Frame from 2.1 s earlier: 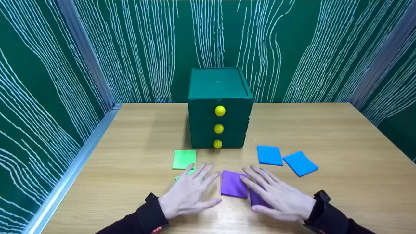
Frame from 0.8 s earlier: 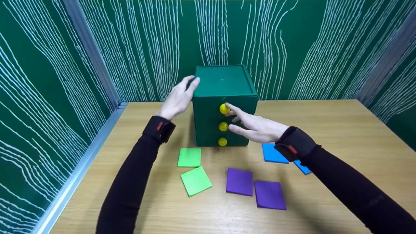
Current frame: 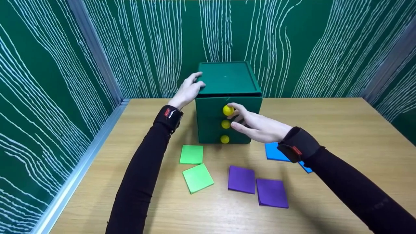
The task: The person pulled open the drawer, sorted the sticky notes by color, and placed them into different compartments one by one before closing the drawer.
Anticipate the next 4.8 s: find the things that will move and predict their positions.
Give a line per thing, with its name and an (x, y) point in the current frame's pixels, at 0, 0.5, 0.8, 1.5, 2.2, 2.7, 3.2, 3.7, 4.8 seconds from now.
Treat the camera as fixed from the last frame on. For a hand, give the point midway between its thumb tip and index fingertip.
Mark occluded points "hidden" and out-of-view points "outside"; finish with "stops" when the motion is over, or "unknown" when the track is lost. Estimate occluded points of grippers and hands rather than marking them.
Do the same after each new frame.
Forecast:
green drawer with yellow knob: (228, 108) (230, 122) (230, 129) stops
purple sticky note pad: (242, 179) (242, 179) (242, 179) (242, 179) (241, 180) (240, 186) (241, 184) (232, 117) (225, 117)
right hand: (237, 114) (241, 131) (243, 140) (241, 152) (246, 184) (247, 190) (248, 188) (240, 122) (238, 110)

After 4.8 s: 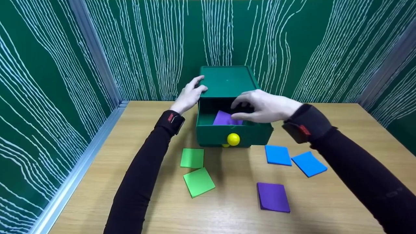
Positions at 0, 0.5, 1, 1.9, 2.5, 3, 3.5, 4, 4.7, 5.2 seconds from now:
purple sticky note pad: (274, 198) (274, 198) (274, 198) (277, 204) (278, 188) (274, 150) (255, 112) (242, 111) (239, 119) (239, 119)
right hand: (240, 113) (278, 165) (283, 202) (283, 206) (287, 193) (284, 155) (265, 113) (252, 113) (254, 114) (257, 143)

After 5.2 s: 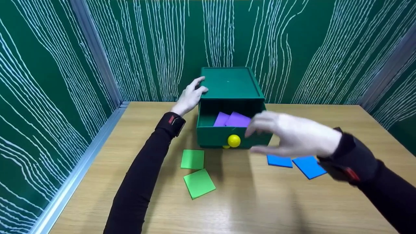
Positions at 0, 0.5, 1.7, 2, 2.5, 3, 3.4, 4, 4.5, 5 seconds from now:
green drawer with yellow knob: (235, 137) (235, 137) (235, 137) (235, 130) (233, 116) (232, 109) stops
right hand: (259, 145) (254, 187) (251, 172) (251, 160) (248, 141) (245, 131) (245, 130) (245, 139) (242, 138) (237, 137)

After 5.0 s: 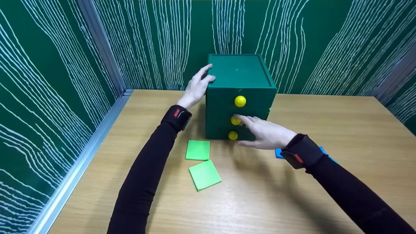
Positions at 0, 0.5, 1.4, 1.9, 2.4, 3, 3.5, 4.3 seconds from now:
green drawer with yellow knob: (237, 118) (236, 118) (238, 139) (239, 146) stops
green sticky note pad: (205, 175) (205, 175) (205, 175) (205, 175) (205, 175) (203, 176) (209, 186) (220, 195)
right hand: (245, 129) (245, 130) (249, 153) (250, 162) (233, 190) (211, 181) (217, 191) (228, 196)

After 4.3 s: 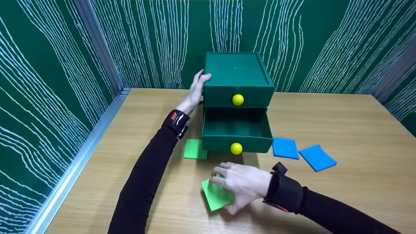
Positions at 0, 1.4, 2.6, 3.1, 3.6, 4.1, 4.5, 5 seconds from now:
green sticky note pad: (218, 194) (229, 123) (225, 129) stops
green sticky note pad: (196, 149) (196, 149) (196, 149) (196, 149) (196, 149) (202, 163) (207, 173) (209, 177)
right hand: (226, 194) (239, 127) (232, 138) (212, 176) (209, 170) (212, 180) (217, 186) (217, 182)

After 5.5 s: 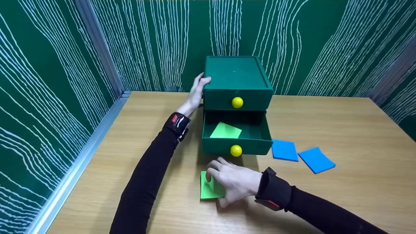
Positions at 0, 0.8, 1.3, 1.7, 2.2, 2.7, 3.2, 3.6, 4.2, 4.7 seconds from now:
green sticky note pad: (213, 185) (230, 170) (245, 133) (249, 122) (248, 124) (244, 126) (243, 133) stops
right hand: (222, 190) (242, 178) (258, 139) (260, 127) (259, 129) (254, 129) (255, 129) (257, 145) (254, 168) (252, 168)

